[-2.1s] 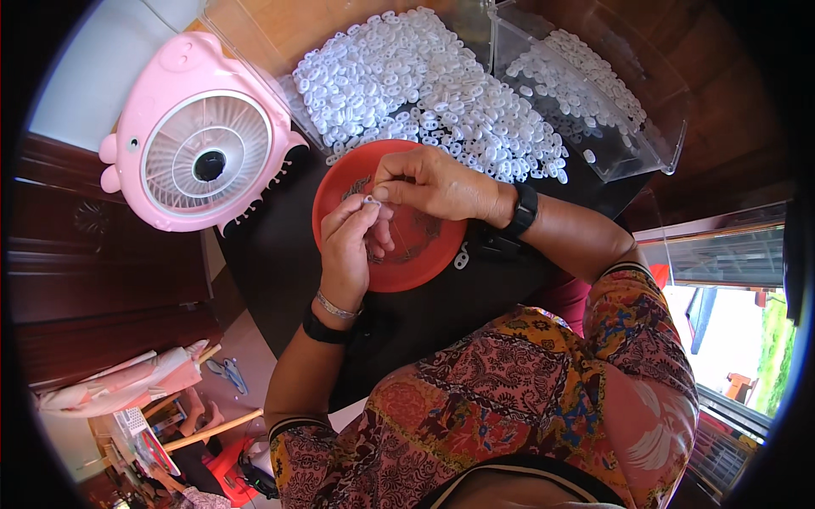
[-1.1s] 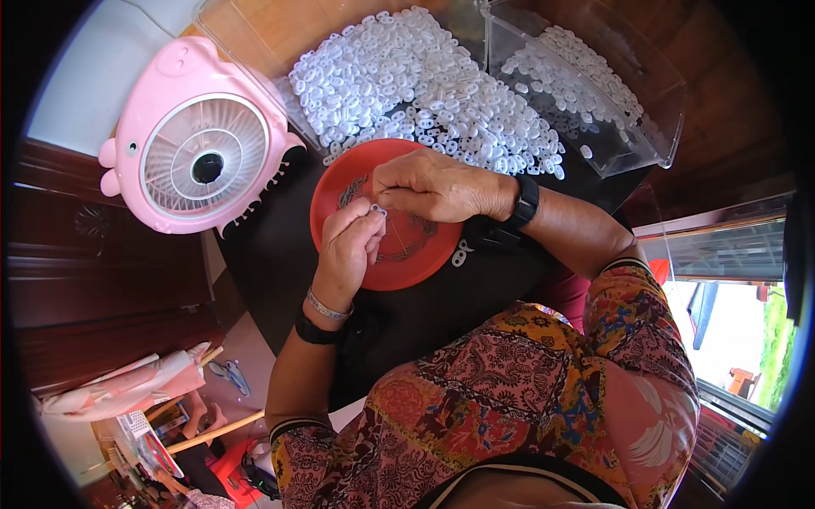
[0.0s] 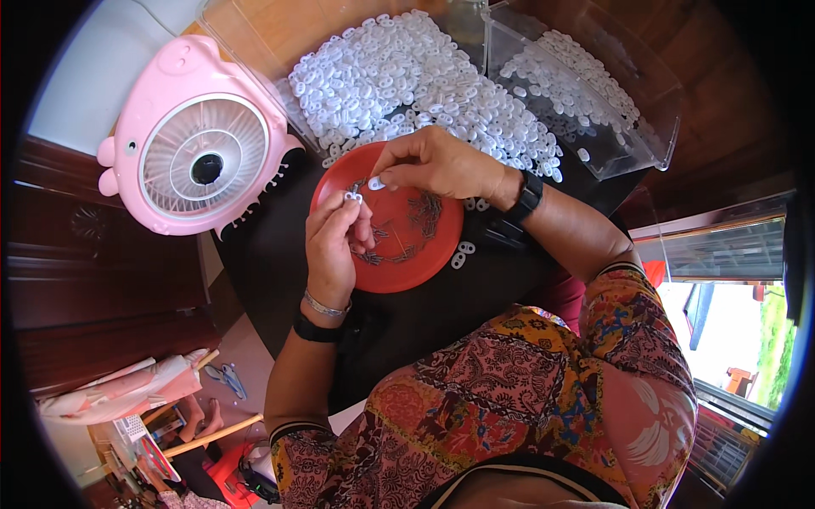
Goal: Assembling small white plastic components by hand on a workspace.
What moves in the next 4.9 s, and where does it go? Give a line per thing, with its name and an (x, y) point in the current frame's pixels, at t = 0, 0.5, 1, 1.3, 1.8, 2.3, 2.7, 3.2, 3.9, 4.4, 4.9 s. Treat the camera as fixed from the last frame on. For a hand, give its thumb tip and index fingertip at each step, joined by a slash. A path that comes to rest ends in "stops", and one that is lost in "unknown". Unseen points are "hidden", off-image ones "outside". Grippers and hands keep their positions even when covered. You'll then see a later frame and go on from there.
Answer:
white plastic clip half: (353, 197) (360, 201) (361, 203) (362, 203) (364, 204) (363, 203) (365, 205) (364, 207) (364, 215) (411, 233) (432, 261)
white plastic clip half: (376, 183) (370, 191) (368, 185) (369, 185) (370, 186) (368, 189) (364, 197) (366, 198) (365, 204) (402, 219) (426, 256)
left hand: (349, 201)/(366, 215) (354, 203)/(379, 205) (359, 206)/(375, 219) (360, 205)/(375, 220) (362, 204)/(376, 220) (360, 206)/(374, 222) (364, 206)/(377, 222) (355, 205)/(376, 203) (342, 198)/(371, 201) (380, 226)/(404, 228) (419, 265)/(427, 268)
right hand: (386, 182)/(385, 182) (374, 182)/(368, 185) (375, 181)/(368, 179) (375, 182)/(368, 179) (376, 180)/(370, 181) (375, 188)/(370, 183) (375, 198)/(368, 194) (377, 220)/(371, 193) (379, 214)/(363, 198) (428, 253)/(417, 226) (449, 257)/(443, 262)

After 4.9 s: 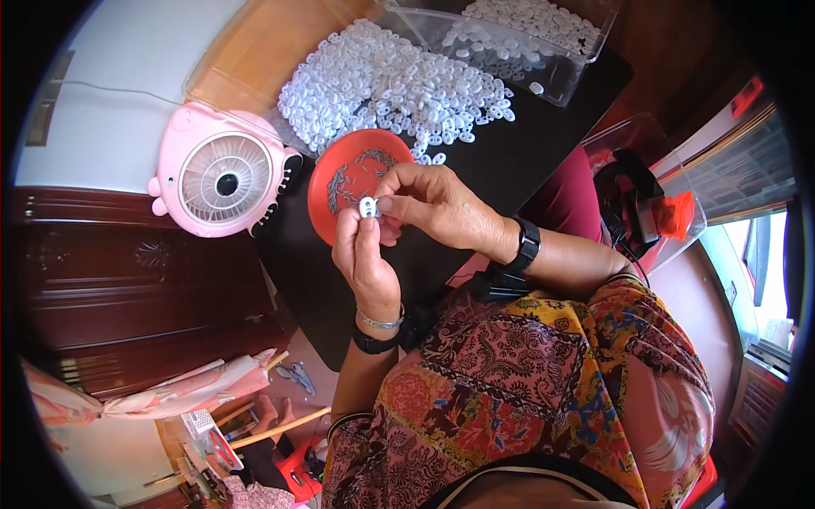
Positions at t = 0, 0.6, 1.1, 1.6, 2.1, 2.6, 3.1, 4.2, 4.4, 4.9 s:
white plastic clip half: (373, 211) (379, 214) (382, 217) (381, 219) (383, 221) (393, 237) stops
white plastic clip half: (367, 207) (375, 209) (376, 211) (376, 214) (378, 218) (389, 231) (393, 236) stops
left hand: (362, 216)/(375, 219) (369, 215)/(381, 221) (370, 213)/(381, 219) (371, 218)/(380, 226) (371, 224)/(381, 234) (379, 235)/(380, 254) (383, 238)/(380, 262) (382, 240)/(392, 255) (382, 239)/(395, 252) (378, 239)/(397, 248)
right hand: (383, 204)/(383, 211) (388, 215)/(390, 219) (393, 219)/(399, 217) (393, 215)/(401, 216) (390, 225)/(387, 215) (398, 255)/(387, 227) (403, 260)/(391, 235) (403, 257)/(397, 233) (403, 257)/(400, 236) (398, 266)/(393, 242)

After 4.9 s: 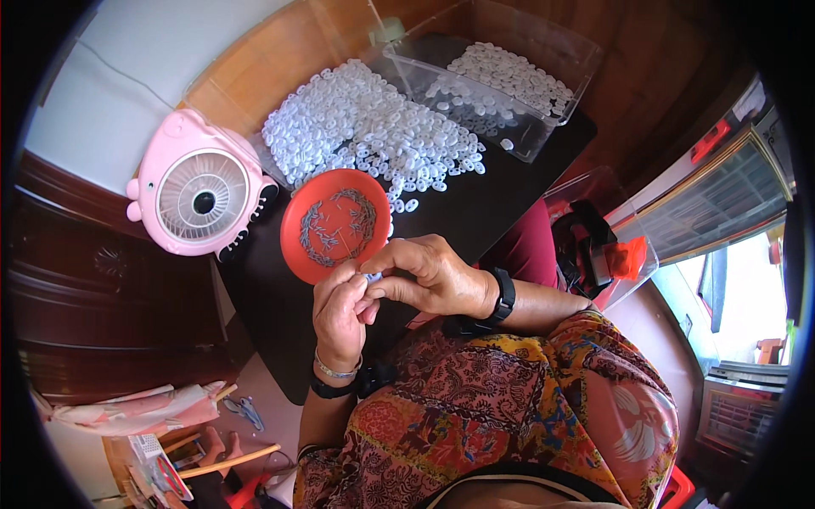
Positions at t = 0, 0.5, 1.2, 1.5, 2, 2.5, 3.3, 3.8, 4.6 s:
white plastic clip half: (373, 277) (373, 245) hidden hidden hidden hidden hidden hidden hidden
white plastic clip half: (372, 275) (372, 242) hidden hidden hidden hidden hidden hidden hidden
white plastic clip half: hidden hidden hidden hidden hidden hidden hidden (345, 241) (298, 264)
left hand: (356, 275)/(373, 285) (351, 270)/(370, 280) (333, 255)/(347, 263) (340, 255)/(349, 260) (331, 284)/(342, 287) (339, 273)/(351, 278) (340, 269)/(353, 275) (338, 260)/(349, 266) (296, 267)/(307, 272)
right hand: (375, 302)/(372, 279) (384, 247)/(382, 225) (414, 198)/(412, 190) (416, 191)/(414, 187) (414, 151)/(410, 150) (409, 154)/(407, 156) (394, 160)/(406, 157) (352, 241)/(357, 246) (357, 243)/(357, 238)

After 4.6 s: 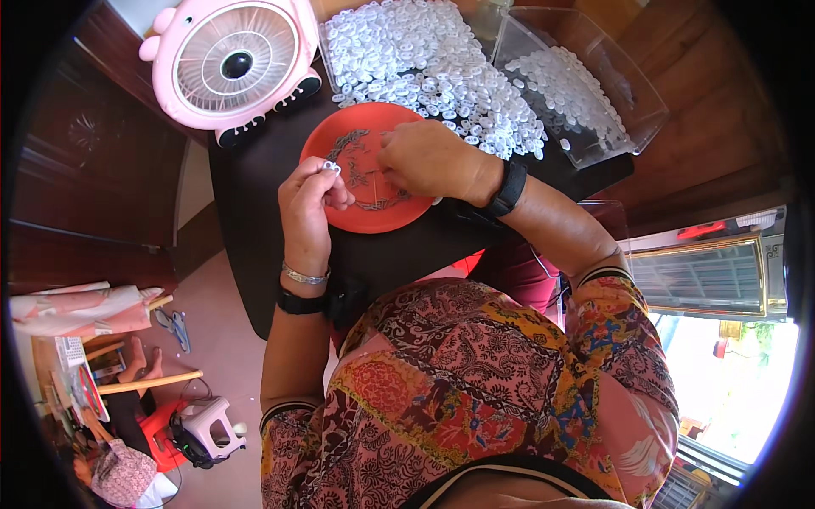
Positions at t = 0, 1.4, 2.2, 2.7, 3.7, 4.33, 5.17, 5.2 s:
white plastic clip half: (331, 168) (384, 187) (389, 188) stops
left hand: (327, 170)/(337, 181) (379, 189)/(392, 200) (388, 190)/(396, 204) (390, 191)/(396, 207) stops
right hand: (394, 171)/(394, 167) (394, 176)/(392, 183) (398, 169)/(394, 182) (402, 168)/(398, 180) (403, 167)/(398, 183) (399, 176)/(397, 187) stops

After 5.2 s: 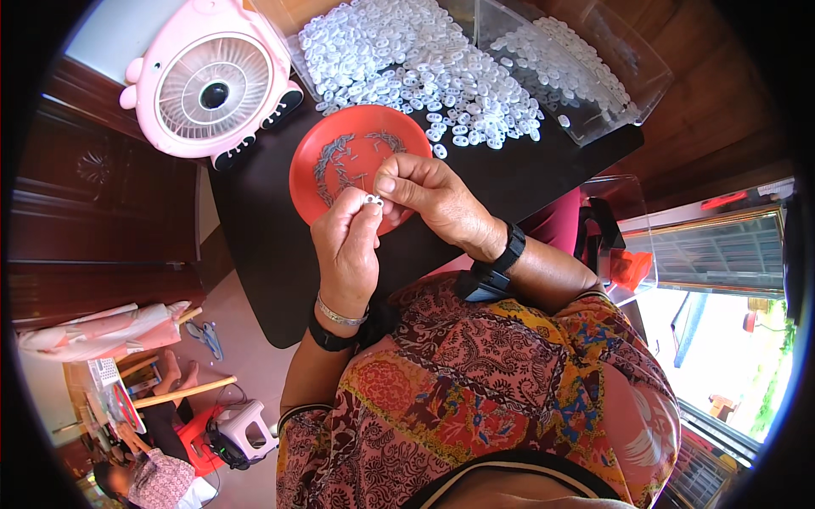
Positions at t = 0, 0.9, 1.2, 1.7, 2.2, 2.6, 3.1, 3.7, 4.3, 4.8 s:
white plastic clip half: (373, 200) (367, 203) (370, 202) (372, 205) (378, 212) (381, 212) (344, 183) (349, 184) (358, 188) (354, 194)
small metal spring: (377, 193) (374, 196) (377, 196) (379, 199) (380, 206) (382, 207) (345, 174) (352, 176) (362, 180) (357, 185)
left hand: (372, 203)/(380, 217) (367, 206)/(373, 220) (369, 206)/(374, 220) (371, 209)/(374, 223) (376, 214)/(372, 235) (381, 214)/(373, 238) (341, 186)/(350, 203) (346, 187)/(351, 204) (351, 193)/(365, 206) (349, 198)/(362, 213)
right hand: (383, 178)/(380, 196) (383, 186)/(378, 198) (385, 190)/(380, 196) (386, 198)/(381, 201) (390, 207)/(393, 199) (391, 208)/(395, 202) (439, 93)/(438, 90) (435, 101)/(434, 99) (389, 174)/(384, 169) (395, 177)/(386, 167)

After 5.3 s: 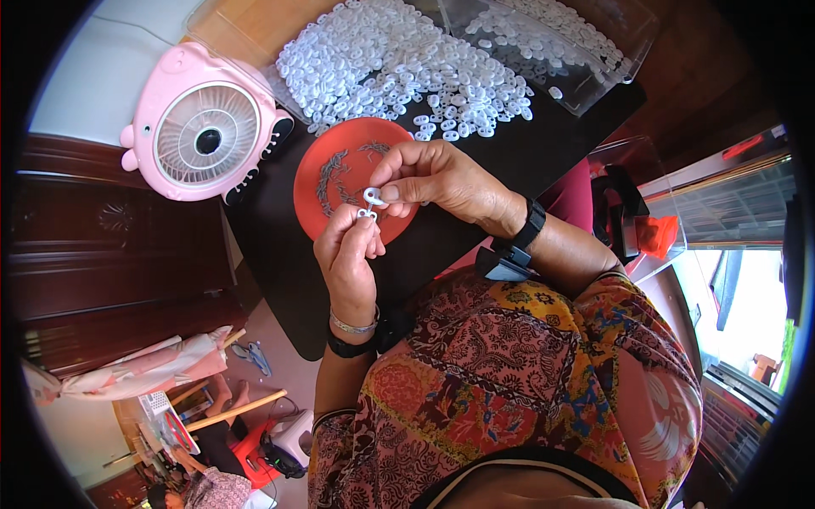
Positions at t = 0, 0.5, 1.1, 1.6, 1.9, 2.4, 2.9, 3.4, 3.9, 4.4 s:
white plastic clip half: (367, 214) (367, 216) (373, 220) (371, 213) (371, 211) (381, 222) (382, 223) (374, 227) (366, 231) hidden
white plastic clip half: (373, 196) (374, 196) (376, 200) (372, 205) (373, 201) (378, 211) (381, 219) (373, 224) (366, 228) hidden
left hand: (363, 217)/(370, 234) (365, 219)/(370, 240) (370, 222)/(376, 243) (369, 215)/(376, 235) (365, 214)/(380, 218) (363, 211)/(383, 213) (361, 216)/(380, 222) (350, 235)/(366, 233) (348, 229)/(367, 232) (357, 214)/(375, 215)
right hand: (387, 190)/(375, 185) (385, 197)/(375, 188) (386, 202)/(377, 196) (385, 219)/(374, 203) (388, 230)/(375, 200) (389, 243)/(375, 207) (387, 238)/(374, 213) (372, 253)/(360, 231) (379, 245)/(366, 221) (383, 231)/(375, 207)

